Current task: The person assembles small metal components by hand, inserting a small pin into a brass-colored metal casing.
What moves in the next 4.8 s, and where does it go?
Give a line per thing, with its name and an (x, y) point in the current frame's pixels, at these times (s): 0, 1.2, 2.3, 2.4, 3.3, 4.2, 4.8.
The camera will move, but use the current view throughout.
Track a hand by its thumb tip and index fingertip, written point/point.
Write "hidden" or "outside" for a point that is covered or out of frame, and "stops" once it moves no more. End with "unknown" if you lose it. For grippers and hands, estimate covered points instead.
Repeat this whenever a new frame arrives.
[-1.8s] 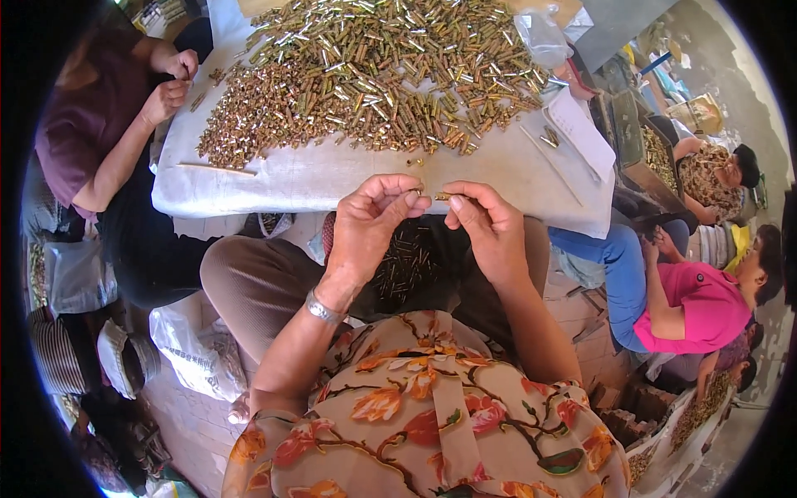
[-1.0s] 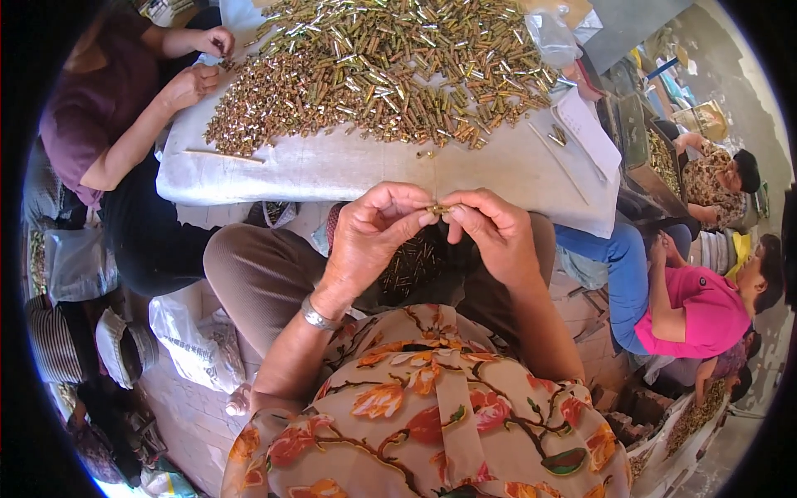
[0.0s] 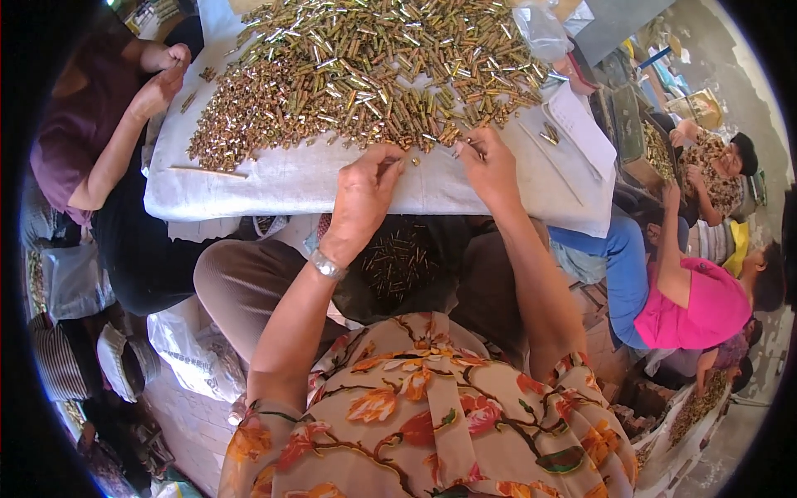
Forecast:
brass casing: (461, 147) (428, 219) (423, 235) (422, 233) hidden hidden hidden
small brass pin: (403, 159) (413, 223) hidden hidden hidden hidden hidden
brass casing: hidden hidden hidden hidden (453, 143) (434, 227) (434, 266)
small brass pin: (415, 162) (415, 162) (415, 162) (415, 162) hidden (423, 230) hidden
left hand: (402, 169)/(401, 160) (408, 226)/(413, 211) (398, 232)/(413, 226) (399, 230)/(416, 216) (411, 172)/(412, 159) (413, 234)/(418, 220) (420, 262)/(432, 255)
right hand: (461, 145)/(469, 134) (443, 222)/(447, 212) (441, 226)/(429, 231) (439, 224)/(428, 229) (455, 140)/(460, 137) (448, 234)/(446, 218) (453, 251)/(439, 248)

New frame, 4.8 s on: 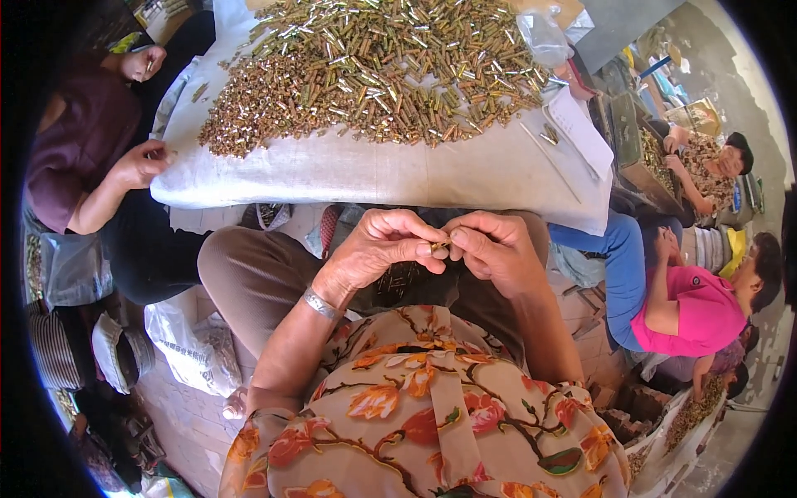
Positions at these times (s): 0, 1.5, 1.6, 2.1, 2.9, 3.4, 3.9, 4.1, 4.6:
brass casing: (441, 250) (468, 202) (468, 203) (446, 235) (446, 235) (446, 238) (452, 243) stops
brass casing: hidden (459, 181) (457, 182) (435, 209) (433, 213) (432, 214) (434, 219) stops
left hand: (427, 246)/(439, 239) (416, 166)/(415, 161) (419, 174)/(418, 169) (413, 214)/(412, 198) (415, 218)/(413, 208) (416, 217)/(413, 203) (416, 219)/(415, 208) (415, 218)/(414, 206) (420, 228)/(420, 214)
right hand: (460, 236)/(446, 234) (475, 177)/(465, 176) (473, 179)/(465, 178) (449, 216)/(444, 202) (448, 221)/(447, 208) (448, 224)/(447, 210) (453, 229)/(449, 218) stops

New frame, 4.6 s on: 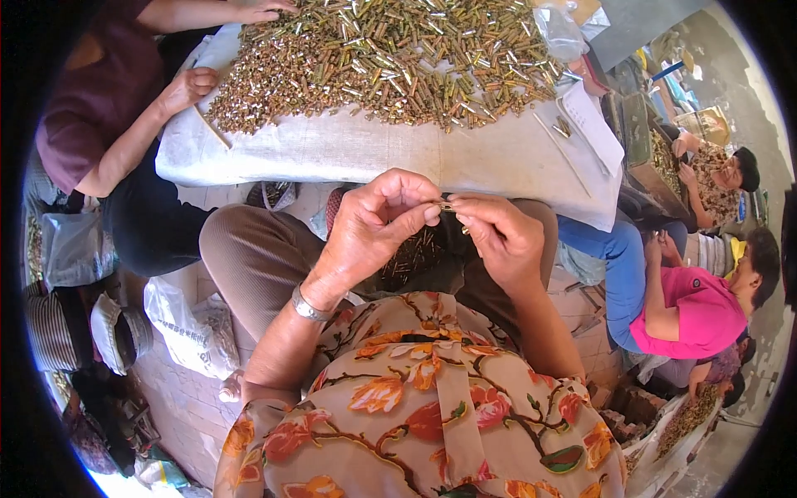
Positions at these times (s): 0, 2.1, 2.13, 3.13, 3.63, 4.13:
brass casing: hidden hidden hidden (478, 156) (465, 175) (439, 187)
small brass pin: hidden hidden hidden hidden (439, 169) (429, 184)
left hand: (431, 209)/(432, 195) (417, 173)/(415, 165) (418, 167)/(415, 159) (452, 131)/(455, 126) (435, 165)/(442, 163) (422, 190)/(426, 178)
right hand: (465, 216)/(460, 203) (426, 230)/(423, 221) (420, 237)/(422, 222) (481, 168)/(482, 155) (474, 184)/(468, 170) (454, 198)/(449, 181)

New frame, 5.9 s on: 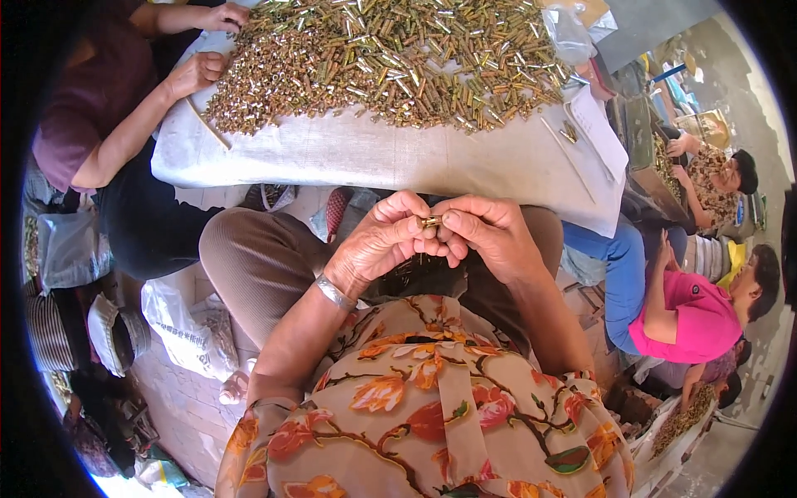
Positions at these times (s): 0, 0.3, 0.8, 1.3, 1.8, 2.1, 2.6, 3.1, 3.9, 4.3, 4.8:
brass casing: hidden hidden hidden hidden (461, 188) (451, 202) (447, 208) (450, 210) hidden hidden hidden
small brass pin: hidden hidden hidden hidden (427, 188) (430, 201) (435, 209) hidden hidden hidden hidden
brass casing: hidden hidden hidden hidden hidden hidden hidden hidden hidden (462, 184) (457, 202)
small brass pin: hidden hidden hidden hidden hidden hidden hidden hidden hidden (431, 181) (439, 202)
left hand: (414, 220)/(423, 214) (409, 215)/(417, 214) (373, 122)/(372, 108) (382, 122)/(381, 114) (416, 191)/(423, 178) (423, 207)/(421, 185) (426, 215)/(427, 201) (429, 208)/(435, 203) (422, 135)/(426, 125) (425, 181)/(430, 175) (428, 208)/(433, 196)
right hand: (451, 215)/(432, 217) (447, 212)/(429, 212) (469, 123)/(476, 123) (472, 128)/(468, 115) (461, 195)/(464, 180) (458, 209)/(465, 195) (464, 210)/(464, 199) (470, 203)/(452, 207) (464, 143)/(469, 127) (468, 188)/(472, 177) (465, 210)/(469, 198)

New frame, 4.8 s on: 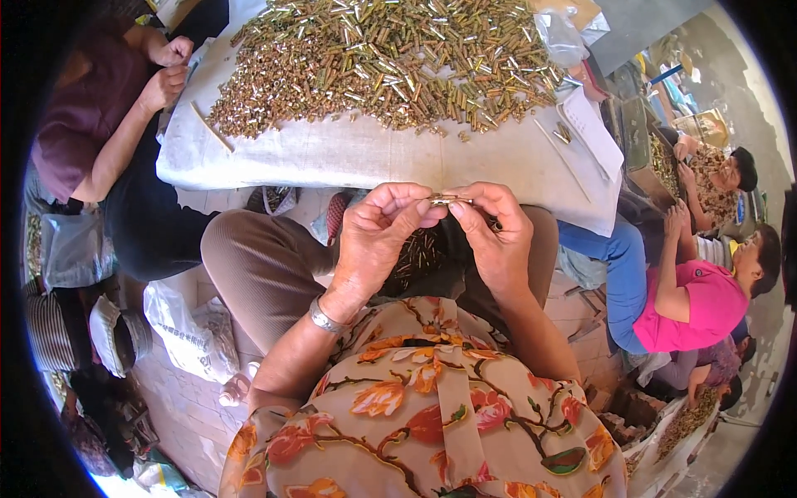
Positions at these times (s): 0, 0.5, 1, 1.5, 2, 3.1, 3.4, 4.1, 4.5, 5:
brass casing: (451, 199) (451, 205) (443, 231) hidden hidden hidden hidden hidden hidden hidden
brass casing: hidden hidden hidden hidden (479, 137) (454, 204) (452, 201) (440, 209) (439, 207) (432, 224)
left hand: (422, 205)/(427, 193) (428, 213)/(433, 198) (433, 231)/(438, 214) (430, 133)/(430, 126) (433, 145)/(432, 137) (415, 212)/(419, 197) (422, 215)/(421, 196) (421, 216)/(419, 200) (422, 215)/(421, 199) (415, 226)/(428, 214)
right hand: (458, 206)/(462, 195) (462, 209)/(461, 197) (456, 221)/(445, 226) (474, 121)/(479, 119) (484, 135)/(477, 136) (457, 207)/(460, 186) (457, 205)/(465, 192) (457, 212)/(453, 202) (453, 208)/(450, 200) (452, 212)/(442, 219)

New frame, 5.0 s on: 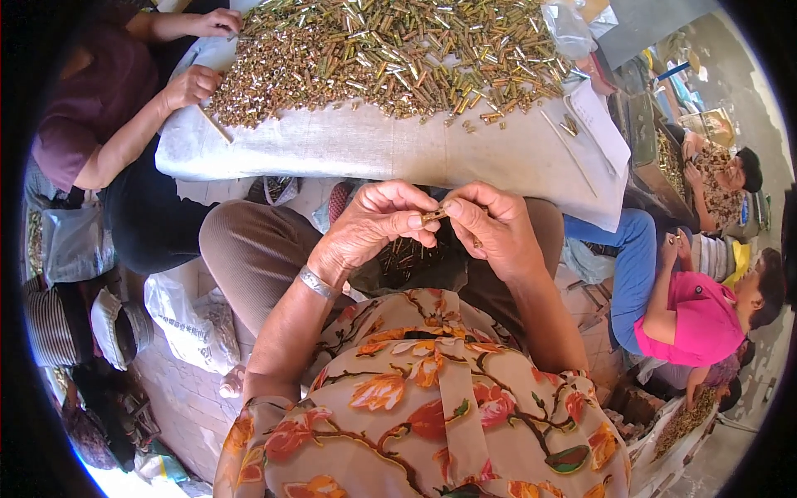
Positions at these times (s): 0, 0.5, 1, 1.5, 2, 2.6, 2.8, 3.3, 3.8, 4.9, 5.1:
brass casing: (435, 215) (442, 200) (436, 227) (477, 214) hidden hidden hidden hidden hidden hidden hidden
brass casing: hidden hidden hidden hidden (487, 120) (444, 192) (442, 196) (441, 205) (448, 230) hidden hidden
small brass pin: hidden hidden hidden hidden hidden (427, 186) (426, 193) (426, 204) hidden hidden hidden
left hand: (417, 217)/(431, 205) (422, 204)/(429, 194) (420, 223)/(433, 209) (442, 189)/(450, 183) (450, 129)/(446, 124) (416, 189)/(417, 172) (418, 200)/(416, 177) (418, 212)/(414, 185) (435, 234)/(446, 225) (401, 136)/(408, 126) (409, 140)/(412, 134)
right hand: (456, 203)/(445, 210) (458, 199)/(453, 199) (455, 213)/(445, 220) (477, 189)/(468, 207) (497, 123)/(495, 114) (459, 201)/(451, 190) (455, 207)/(450, 194) (460, 211)/(454, 197) (462, 218)/(450, 227) (462, 107)/(464, 105) (468, 109)/(468, 104)

